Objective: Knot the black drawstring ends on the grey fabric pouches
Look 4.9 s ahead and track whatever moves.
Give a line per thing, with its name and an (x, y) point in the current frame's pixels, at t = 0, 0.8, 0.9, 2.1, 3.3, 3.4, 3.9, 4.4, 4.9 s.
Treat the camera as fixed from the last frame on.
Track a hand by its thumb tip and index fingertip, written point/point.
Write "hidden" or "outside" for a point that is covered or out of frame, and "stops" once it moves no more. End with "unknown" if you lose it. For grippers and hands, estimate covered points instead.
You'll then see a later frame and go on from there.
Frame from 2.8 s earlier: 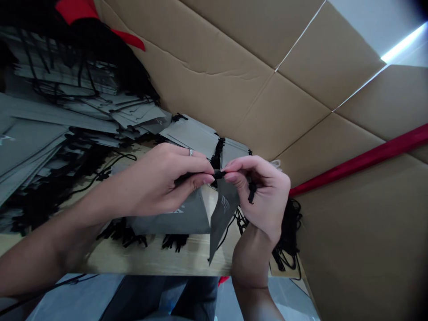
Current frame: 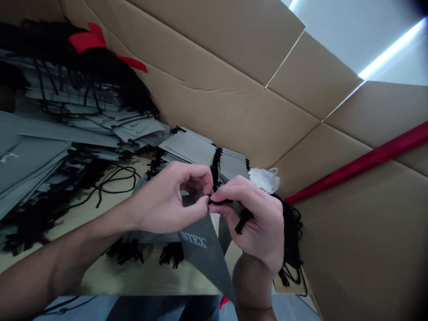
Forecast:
grey INTEX drawstring pouch: (199, 244) (188, 232) (186, 238) (177, 260) (172, 265) (172, 265) (173, 263) (166, 262) (167, 251)
grey INTEX drawstring pouch: (225, 234) (220, 230) (213, 219) (217, 226) (217, 223) (217, 223) (217, 224) (221, 243) (219, 221)
left hand: (209, 203)/(205, 203) (202, 191)/(193, 208) (202, 192)/(191, 210) (215, 178)/(207, 193) (220, 191)/(209, 200) (222, 191)/(206, 201) (219, 189)/(203, 201) (217, 192)/(204, 206) (225, 194)/(218, 200)
right hand: (209, 202)/(211, 206) (217, 187)/(208, 192) (222, 188)/(210, 193) (236, 187)/(234, 186) (228, 186)/(228, 177) (228, 186)/(228, 178) (227, 186)/(227, 179) (213, 186)/(217, 187) (224, 181)/(218, 193)

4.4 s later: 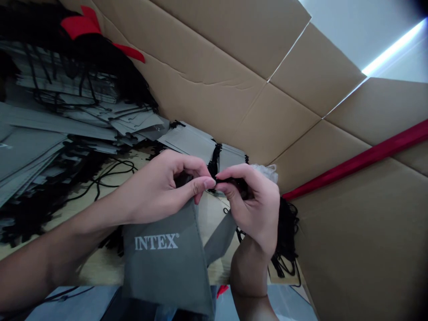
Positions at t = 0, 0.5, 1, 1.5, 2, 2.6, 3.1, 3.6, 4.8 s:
grey INTEX drawstring pouch: (166, 254) (167, 243) (172, 250) (178, 243) (164, 237) (168, 238) (160, 237) (142, 242) (137, 254)
grey INTEX drawstring pouch: (221, 236) (218, 215) (215, 215) (216, 221) (207, 223) (211, 228) (203, 243) hidden (200, 212)
left hand: (217, 186)/(204, 200) (225, 188)/(218, 194) (222, 186)/(220, 192) (211, 178)/(211, 190) (206, 175)/(198, 194) (209, 181)/(206, 191) (206, 181)/(196, 198) (207, 177)/(190, 194) (210, 183)/(201, 205)
right hand: (214, 180)/(217, 182) (224, 175)/(218, 187) (226, 173)/(222, 187) (213, 184)/(219, 179) (215, 180)/(210, 184) (212, 179)/(219, 179) (216, 176)/(222, 185) unknown

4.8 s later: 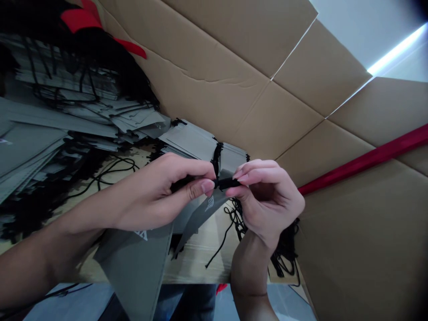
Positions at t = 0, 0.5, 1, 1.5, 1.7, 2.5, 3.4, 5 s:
grey INTEX drawstring pouch: (138, 254) (138, 256) (189, 241) (189, 256) (204, 268) (200, 272) (178, 283) (160, 250)
grey INTEX drawstring pouch: (203, 212) (205, 217) (219, 223) (216, 218) (225, 216) (223, 236) (232, 288) (252, 286)
left hand: (213, 183)/(203, 205) (212, 184)/(200, 204) (211, 180)/(210, 195) (205, 184)/(208, 195) (210, 190)/(211, 201) (199, 207)/(200, 210) (213, 232)/(189, 244) (191, 177)/(167, 209)
right hand: (219, 183)/(238, 186) (222, 182)/(233, 180) (212, 187)/(220, 184) (214, 189)/(210, 188) (219, 191)/(217, 190) (203, 206)/(208, 203) (212, 238)/(230, 242) (239, 235)/(254, 213)

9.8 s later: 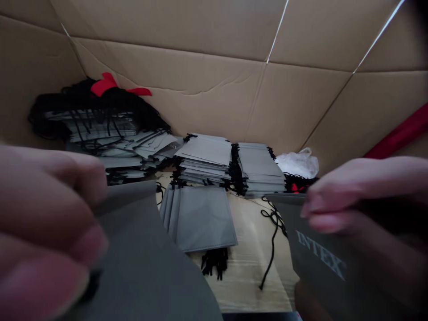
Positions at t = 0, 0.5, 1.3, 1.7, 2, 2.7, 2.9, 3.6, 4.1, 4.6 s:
grey INTEX drawstring pouch: hidden hidden (211, 252) (226, 262) (231, 260) (204, 271) (185, 266) (207, 246) (185, 275) (197, 221)
grey INTEX drawstring pouch: hidden (282, 278) (252, 268) (284, 274) (282, 279) (270, 260) (265, 258) (272, 262) (284, 273) (260, 238)

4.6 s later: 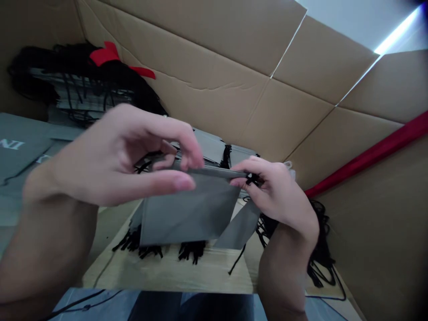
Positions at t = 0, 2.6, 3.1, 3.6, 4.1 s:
grey INTEX drawstring pouch: (189, 205) hidden hidden (198, 228) (179, 206)
grey INTEX drawstring pouch: (239, 227) (242, 242) (234, 241) (234, 240) (250, 217)
right hand: (237, 182)/(228, 181) (245, 167)/(265, 181) (244, 168)/(268, 181) (246, 168)/(262, 176) (230, 179)/(226, 177)

